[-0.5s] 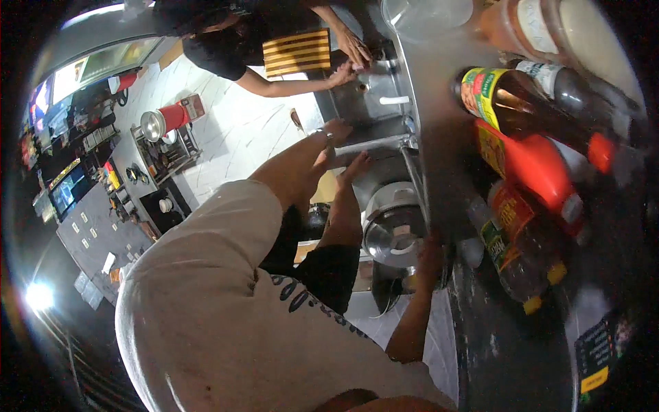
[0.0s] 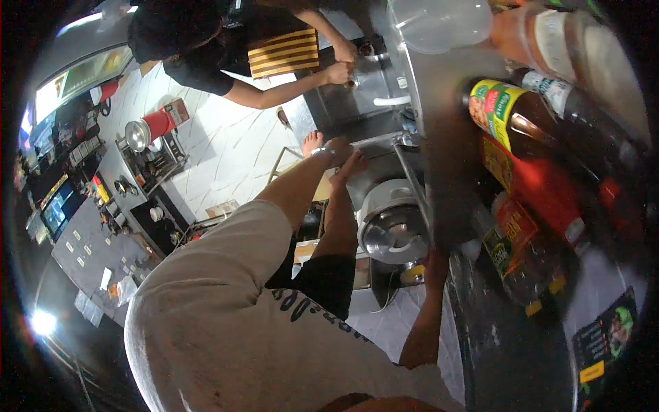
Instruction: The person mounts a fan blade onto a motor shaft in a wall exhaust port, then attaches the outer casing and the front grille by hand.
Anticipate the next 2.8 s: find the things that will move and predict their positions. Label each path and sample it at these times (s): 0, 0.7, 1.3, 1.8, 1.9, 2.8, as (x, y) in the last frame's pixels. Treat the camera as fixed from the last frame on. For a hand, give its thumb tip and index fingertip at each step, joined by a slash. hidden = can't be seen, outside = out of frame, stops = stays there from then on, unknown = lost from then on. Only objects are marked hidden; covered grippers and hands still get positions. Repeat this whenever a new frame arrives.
left hand: (333, 147)/(321, 132) (336, 147)/(326, 136) (338, 145)/(329, 129) (350, 146)/(347, 132) (337, 145)/(333, 132) (341, 132)/(330, 120)
right hand: (432, 250)/(431, 254) (431, 243)/(429, 249) (417, 235)/(416, 230) (408, 226)/(411, 220) (417, 232)/(416, 228) (429, 241)/(429, 246)

